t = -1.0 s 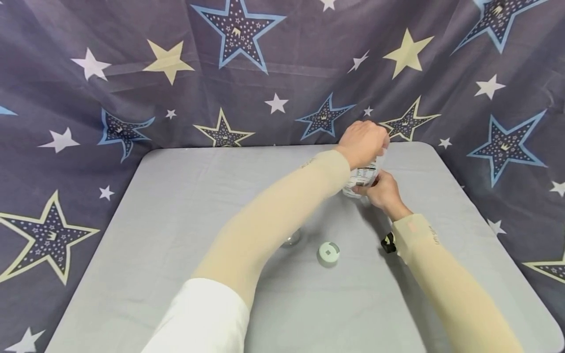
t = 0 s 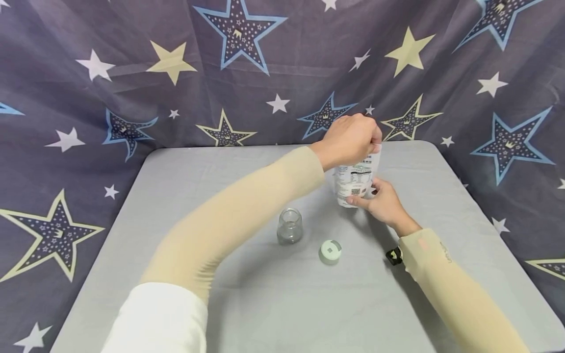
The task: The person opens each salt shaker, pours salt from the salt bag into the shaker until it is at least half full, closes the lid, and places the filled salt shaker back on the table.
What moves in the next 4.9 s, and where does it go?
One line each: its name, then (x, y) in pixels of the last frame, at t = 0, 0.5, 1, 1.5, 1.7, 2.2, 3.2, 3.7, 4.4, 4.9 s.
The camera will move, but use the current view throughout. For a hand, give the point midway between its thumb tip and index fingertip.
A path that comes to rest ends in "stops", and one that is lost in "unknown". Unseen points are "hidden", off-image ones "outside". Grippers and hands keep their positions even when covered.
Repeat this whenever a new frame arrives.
white printed salt bag: (355, 175) (348, 179) (340, 187) (335, 195) (334, 198) (331, 204) stops
left hand: (368, 151) (361, 153) (343, 163) (330, 172) (322, 175) (310, 180) (291, 192) (284, 190) stops
right hand: (342, 190) (336, 199) (335, 209) (336, 216) (336, 218) (336, 221) (338, 219) (340, 216) stops

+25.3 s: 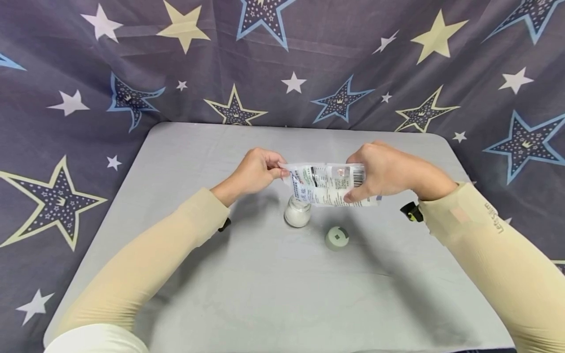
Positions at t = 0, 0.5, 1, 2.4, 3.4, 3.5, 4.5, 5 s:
white printed salt bag: (330, 184) (330, 182) (330, 183) (333, 187) (339, 193) (338, 192) (343, 186) (346, 184)
left hand: (281, 173) (280, 173) (280, 173) (284, 174) (300, 163) (304, 160) (346, 154) (358, 156)
right hand: (342, 192) (343, 191) (342, 192) (348, 200) (344, 214) (342, 215) (326, 203) (326, 194)

